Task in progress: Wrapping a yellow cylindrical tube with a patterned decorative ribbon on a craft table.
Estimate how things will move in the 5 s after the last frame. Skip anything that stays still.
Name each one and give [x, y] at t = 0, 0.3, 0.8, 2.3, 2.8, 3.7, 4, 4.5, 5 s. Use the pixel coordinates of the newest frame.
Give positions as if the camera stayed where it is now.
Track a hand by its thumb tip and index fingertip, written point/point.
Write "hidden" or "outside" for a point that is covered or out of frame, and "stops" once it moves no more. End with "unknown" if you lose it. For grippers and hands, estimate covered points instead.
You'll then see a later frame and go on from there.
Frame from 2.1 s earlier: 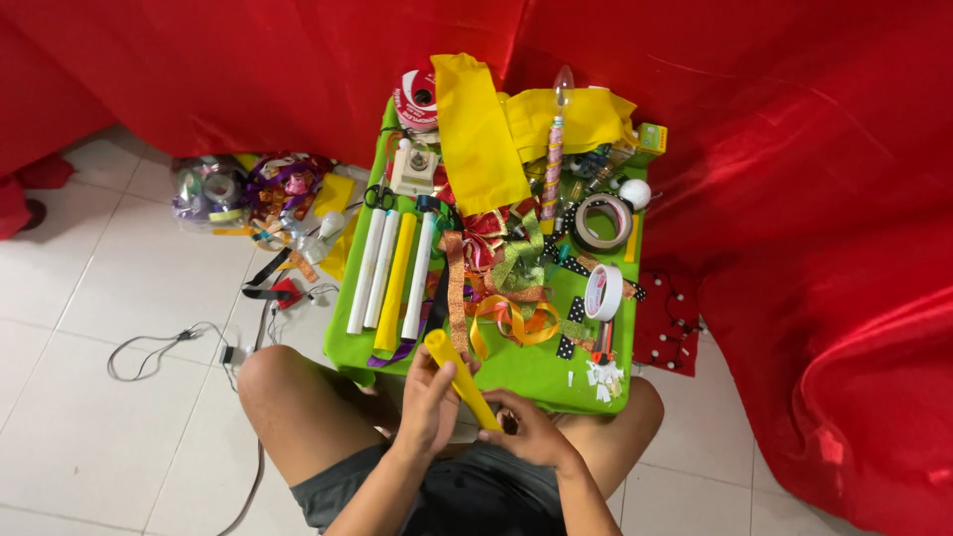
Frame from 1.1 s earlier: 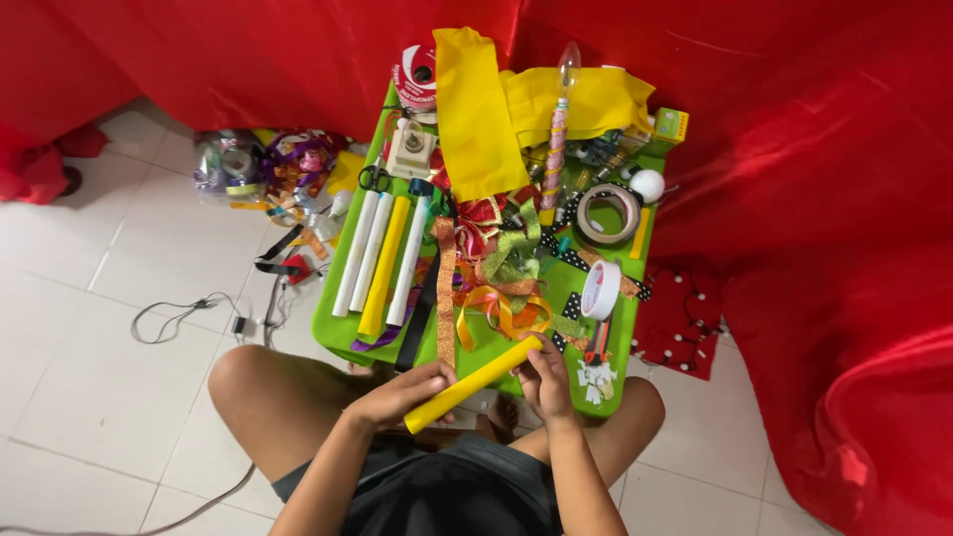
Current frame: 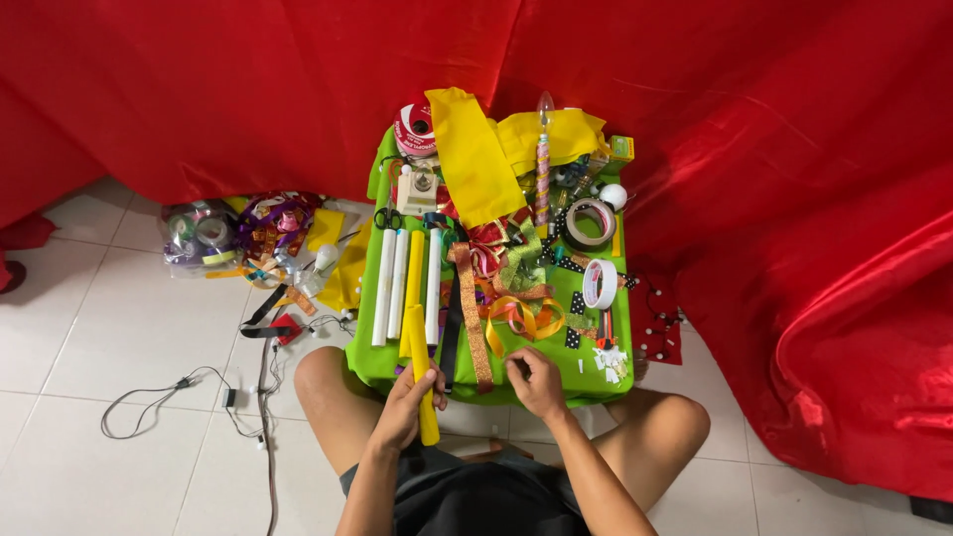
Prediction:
yellow fabric-covered tube: [421, 374] [430, 376] [441, 376] [453, 384] [463, 394] [468, 389] [464, 383] [483, 387] [523, 407]
orange glitter ribbon: [471, 314] [471, 304] [463, 307] [485, 336] [485, 339] stops
left hand: [432, 372]/[437, 372] [441, 371]/[447, 372] [454, 373]/[458, 372] [478, 394]/[474, 375] [464, 385]/[475, 360] [472, 391]/[478, 371] [473, 394]/[462, 375] [489, 405]/[478, 389] [526, 438]/[531, 420]
right hand: [509, 366]/[506, 362] [475, 365]/[492, 358] [483, 371]/[492, 370] [515, 378]/[516, 386] [512, 389]/[510, 382] [524, 380]/[527, 373] [547, 367]/[548, 364] [556, 361]/[553, 350] [564, 355]/[567, 353]

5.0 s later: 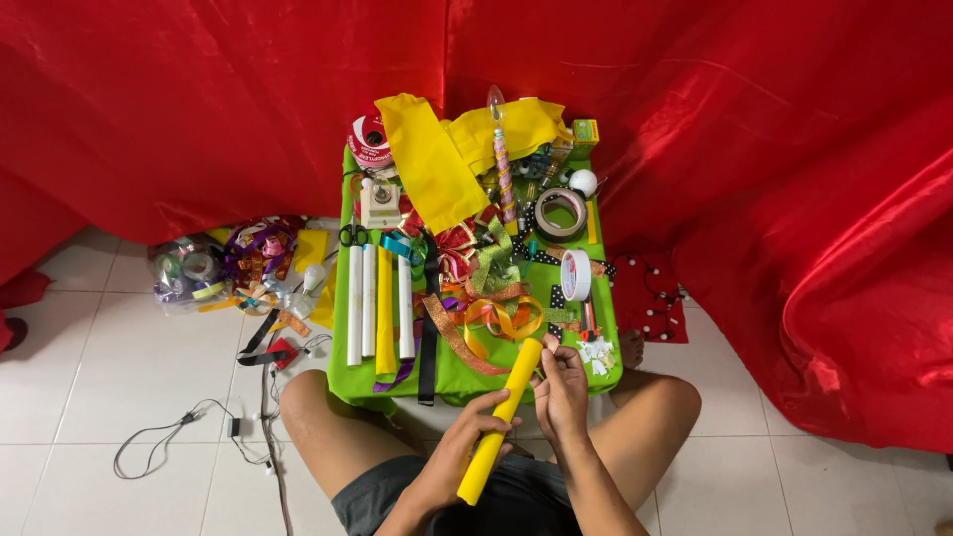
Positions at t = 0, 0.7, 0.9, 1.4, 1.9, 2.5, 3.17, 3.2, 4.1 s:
yellow fabric-covered tube: [502, 418] [450, 406] [421, 415] [441, 421] [449, 427] [457, 428] [460, 428] stops
left hand: [508, 450]/[510, 432] [451, 424]/[439, 402] [423, 414]/[419, 390] [439, 408]/[441, 381] [444, 404]/[455, 381] [465, 413]/[460, 380] [459, 410]/[460, 376] [459, 411]/[459, 377] [468, 417]/[463, 383]
right hand: [549, 357]/[552, 354] [521, 370]/[522, 369] [528, 368]/[529, 364] [521, 373]/[526, 369] [519, 376]/[525, 375] [509, 391]/[517, 386] [495, 389]/[496, 377] stops

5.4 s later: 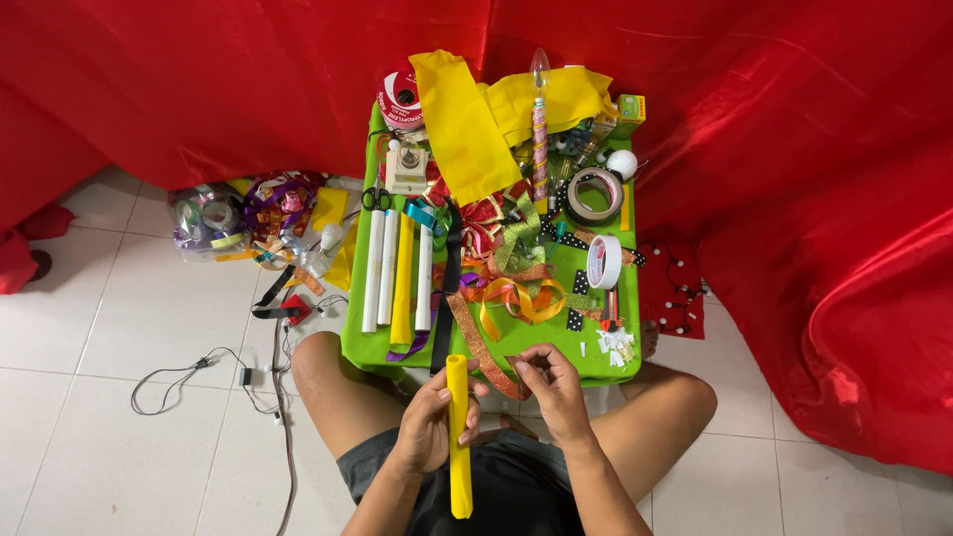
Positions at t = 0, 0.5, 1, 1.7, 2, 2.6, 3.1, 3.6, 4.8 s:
yellow fabric-covered tube: [459, 435] [464, 429] [469, 412] [475, 409] [475, 407] [474, 408] [468, 409] [469, 406] [461, 399]
orange glitter ribbon: [482, 359] [481, 356] [481, 351] [475, 344] stops
left hand: [448, 389]/[476, 359] [455, 392]/[472, 359] [467, 395]/[473, 361] [484, 406]/[481, 372] [488, 409]/[476, 362] [487, 403]/[474, 361] [481, 405]/[470, 374] [481, 400]/[470, 373] [488, 395]/[486, 361]
right hand: [520, 368]/[518, 362] [517, 368]/[515, 362] [505, 377]/[506, 369] [497, 376]/[496, 363] [494, 378]/[489, 368] [493, 381]/[490, 371] [488, 382]/[483, 372] stops

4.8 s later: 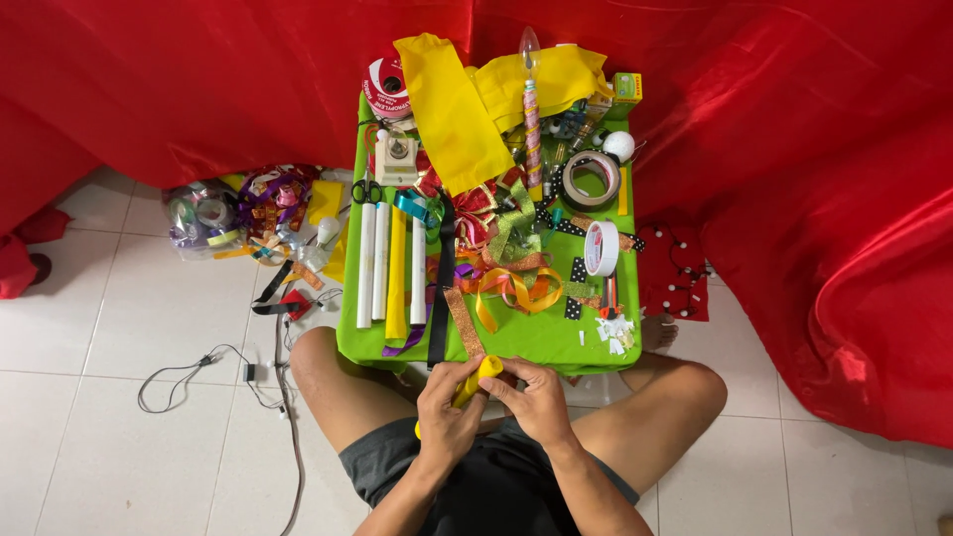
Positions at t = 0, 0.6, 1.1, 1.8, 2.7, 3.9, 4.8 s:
yellow fabric-covered tube: [459, 398] [456, 396] [455, 389] [483, 391] [461, 383] [468, 380] [475, 378]
orange glitter ribbon: [469, 337] [470, 336] [473, 335] [478, 334] [500, 353] stops
left hand: [486, 392]/[483, 358] [484, 391]/[481, 356] [483, 387]/[481, 363] [485, 405]/[497, 383] [466, 383]/[467, 361] [473, 381]/[471, 351] [486, 384]/[473, 355]
right hand: [483, 385]/[481, 368] [485, 383]/[482, 361] [487, 383]/[486, 357] [514, 374]/[507, 347] [513, 372]/[505, 372] [502, 376]/[498, 366] [500, 376]/[496, 364]

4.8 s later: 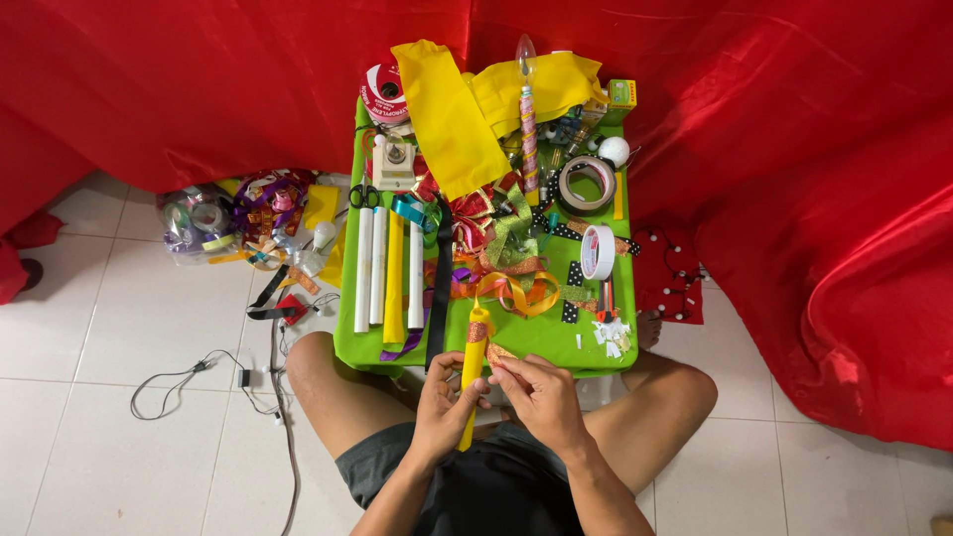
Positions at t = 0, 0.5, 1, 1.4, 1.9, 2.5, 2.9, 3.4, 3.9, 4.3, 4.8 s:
yellow fabric-covered tube: [472, 380] [469, 384] [475, 381] [478, 382] [488, 361] [489, 361] [477, 347] [479, 345] [484, 347] [483, 352] [496, 377]
orange glitter ribbon: [494, 353] [495, 353] [490, 355] [490, 356] [494, 349] [474, 366] [477, 366] [472, 366] [476, 368] [472, 370] [463, 380]
left hand: [483, 385]/[470, 356] [485, 390]/[460, 374] [480, 392]/[466, 377] [488, 392]/[468, 388] [489, 402]/[486, 377] [456, 377]/[449, 355] [442, 370]/[431, 353] [430, 365]/[425, 350] [432, 375]/[424, 355] [427, 377]/[417, 359] [431, 390]/[427, 369]
right hand: [497, 377]/[494, 365] [490, 378]/[487, 364] [492, 375]/[489, 357] [492, 373]/[488, 357] [486, 374]/[489, 344] [481, 382]/[479, 356] [494, 386]/[490, 382] [490, 386]/[483, 384] [488, 401]/[503, 402] [486, 400]/[485, 394] [493, 387]/[499, 375]

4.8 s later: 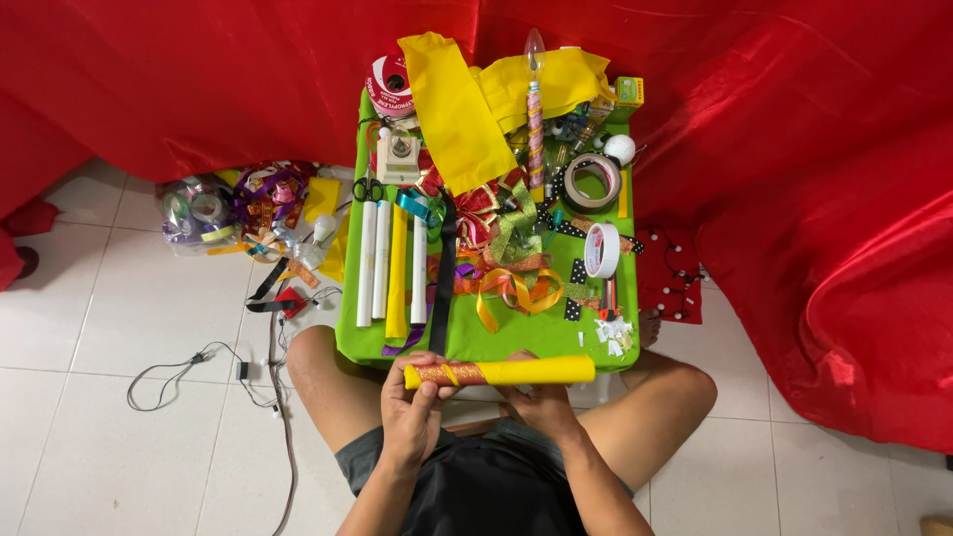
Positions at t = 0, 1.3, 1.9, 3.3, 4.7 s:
yellow fabric-covered tube: [499, 372] [500, 423] [497, 408] [461, 359] [468, 370]
orange glitter ribbon: [465, 374] [481, 402] [477, 396] [474, 365] [451, 370]
left hand: [433, 384]/[430, 363] [436, 387]/[442, 369] [438, 376]/[441, 358] [418, 378]/[406, 358] [397, 375]/[397, 352]
right hand: [494, 382]/[501, 370] [576, 402]/[537, 366] [561, 439]/[537, 418] [495, 406]/[489, 377] [499, 391]/[493, 380]

